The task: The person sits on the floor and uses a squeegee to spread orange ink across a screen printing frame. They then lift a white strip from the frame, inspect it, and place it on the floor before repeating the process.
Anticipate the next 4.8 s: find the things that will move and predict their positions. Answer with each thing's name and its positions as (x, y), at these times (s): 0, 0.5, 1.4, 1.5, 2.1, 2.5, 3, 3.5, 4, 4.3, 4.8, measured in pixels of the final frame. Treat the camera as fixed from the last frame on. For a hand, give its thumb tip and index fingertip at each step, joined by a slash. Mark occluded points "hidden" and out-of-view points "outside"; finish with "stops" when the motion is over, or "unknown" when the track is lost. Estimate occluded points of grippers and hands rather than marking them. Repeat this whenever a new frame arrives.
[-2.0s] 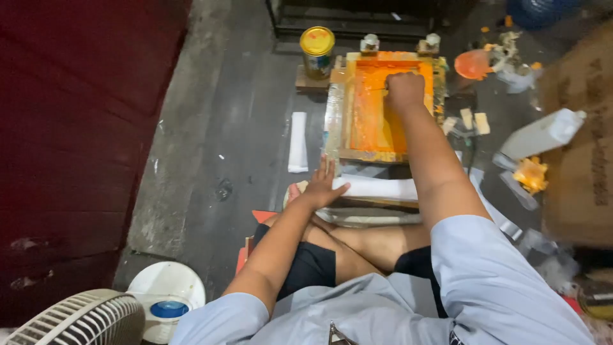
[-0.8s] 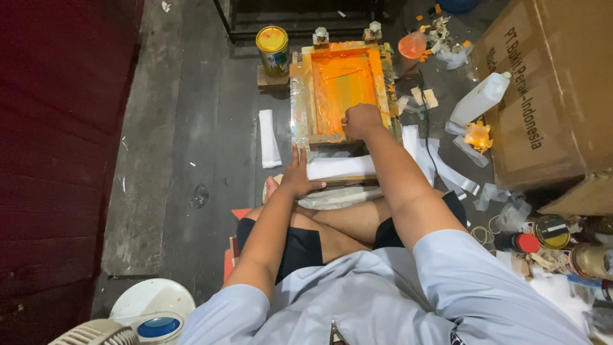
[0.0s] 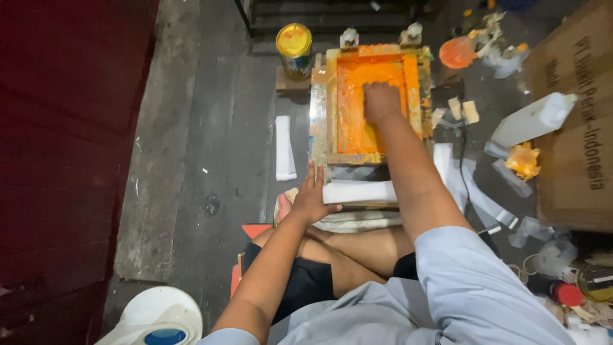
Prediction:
wooden squeegee: (378, 92) (377, 155) (373, 95) (367, 92) (366, 116) (380, 139) (359, 95) (365, 148) (368, 144) (377, 113) (368, 119)
left hand: (343, 207)/(320, 165) (338, 212)/(316, 172) (336, 208)/(310, 175) stops
right hand: (370, 103)/(366, 92) (369, 159)/(366, 158) (362, 108)/(363, 100) (355, 109)/(357, 95) (360, 131)/(357, 118) (372, 145)/(367, 141) (346, 115)/(349, 95) (359, 159)/(358, 152) (361, 151)/(357, 141) (371, 122)/(366, 107) (361, 130)/(356, 119)

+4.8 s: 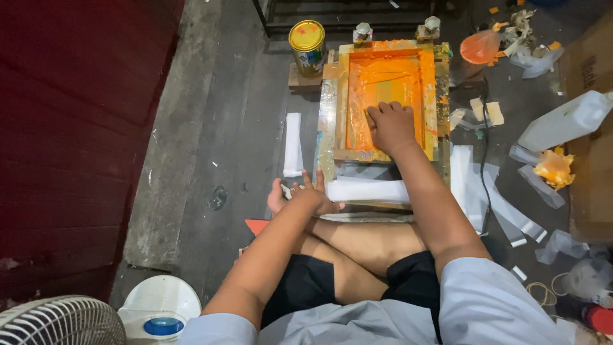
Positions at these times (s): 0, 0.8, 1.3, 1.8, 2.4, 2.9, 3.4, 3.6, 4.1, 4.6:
wooden squeegee: (383, 116) (378, 89) (373, 152) (428, 131) (419, 145) (423, 146) (439, 129) (449, 116) (457, 108) (438, 136)
wooden screen printing frame: (386, 102) (386, 102) (386, 102) (386, 102) (385, 101) (390, 104) (394, 94) (400, 88) (411, 85) (403, 99)
translucent white strip: hidden hidden hidden hidden hidden hidden (393, 152) (393, 152) (392, 145) (387, 194)
left hand: (346, 206)/(318, 171) (348, 209)/(320, 171) (348, 209)/(318, 172) (350, 208)/(320, 171) (348, 209)/(316, 169) (355, 211)/(321, 172) (363, 174)/(359, 170) (380, 164)/(376, 151) (367, 167)/(376, 157) (342, 198)/(349, 192)
right hand: (375, 127)/(371, 115) (366, 102)/(369, 92) (369, 159)/(361, 147) (421, 140)/(405, 117) (402, 160)/(396, 135) (405, 162)/(401, 138) (410, 146)/(415, 124) (411, 131)/(429, 110) (412, 126)/(437, 102) (406, 151)/(414, 118)

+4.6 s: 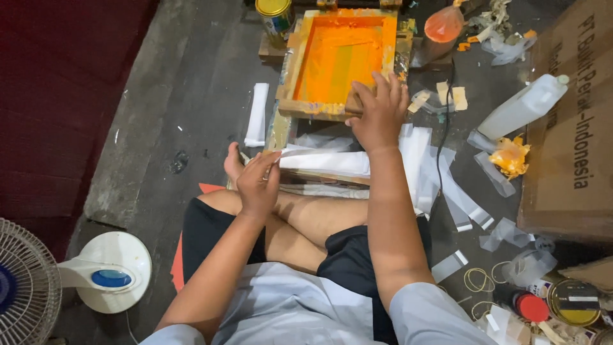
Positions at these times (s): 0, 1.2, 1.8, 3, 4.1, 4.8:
wooden squeegee: (362, 100) (367, 121) stops
translucent white strip: (299, 150) (296, 140) (288, 132) (274, 132) (347, 94) (351, 95)
left hand: (275, 161)/(280, 154) (265, 145)/(257, 130) (249, 142)/(238, 130) (279, 129)/(277, 103) (298, 92)/(297, 66) (287, 100)/(284, 101)
right hand: (349, 122)/(355, 87) (283, 135)/(280, 129) (325, 114)/(324, 113) (334, 118)/(327, 107) (406, 93)/(403, 80) (400, 91)/(404, 82)

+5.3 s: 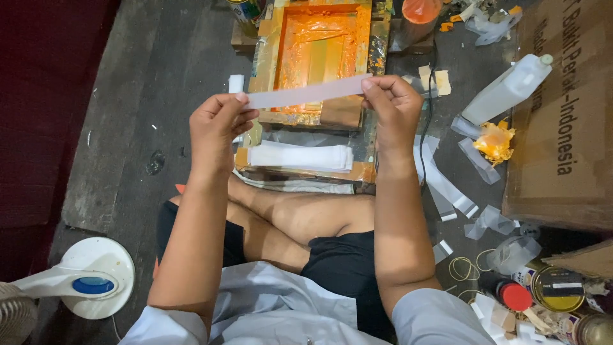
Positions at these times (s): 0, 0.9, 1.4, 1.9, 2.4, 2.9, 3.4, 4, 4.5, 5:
translucent white strip: (305, 93) (287, 96) (296, 125) (300, 105) (329, 94) (294, 108) (257, 142) (209, 131) (195, 79) (215, 96)
left hand: (244, 99)/(245, 100) (259, 110)/(266, 79) (321, 115)/(321, 89) (247, 102)/(252, 81) (270, 97)/(277, 69) (238, 112)/(242, 90) (232, 155)/(233, 158) (200, 147)/(190, 138) (216, 132)/(218, 127) (235, 135)/(227, 128)
right hand: (365, 82)/(368, 79) (352, 93)/(355, 86) (333, 121)/(330, 115) (363, 104)/(362, 99) (348, 93)/(340, 60) (345, 85)/(342, 60) (296, 115)/(293, 116) (251, 117)/(251, 106) (213, 46)/(202, 42) (233, 66)/(225, 68)

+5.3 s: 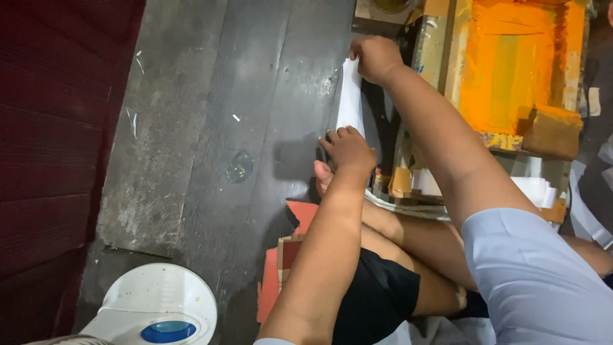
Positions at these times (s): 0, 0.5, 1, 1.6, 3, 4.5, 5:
translucent white strip: (351, 96) (349, 108) (348, 105) (347, 105) (354, 111) stops
left hand: (372, 149)/(345, 128) (392, 154)/(365, 119) (386, 149)/(358, 130) (383, 149)/(357, 130) (469, 191)/(473, 155) (598, 338)/outside (508, 213)/(524, 190)
right hand: (370, 59)/(354, 61) (333, 86)/(335, 65) (336, 82)/(339, 66) (337, 82)/(338, 62) (554, 211)/(571, 181) outside outside

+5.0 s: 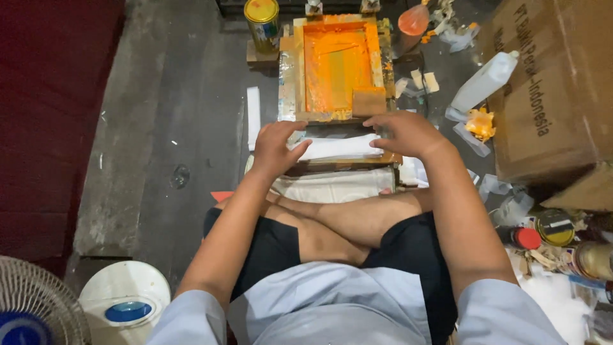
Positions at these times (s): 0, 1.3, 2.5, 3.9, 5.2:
translucent white strip: (340, 147) (334, 145) (337, 125) (323, 120) (302, 138)
left hand: (309, 142)/(306, 124) (310, 156)/(305, 131) (300, 135)/(282, 118) (294, 124)/(297, 119) (324, 129)/(326, 114)
right hand: (373, 144)/(369, 127) (368, 152)/(360, 136) (372, 131)/(365, 115) (361, 124)/(361, 110) (339, 137)/(339, 125)

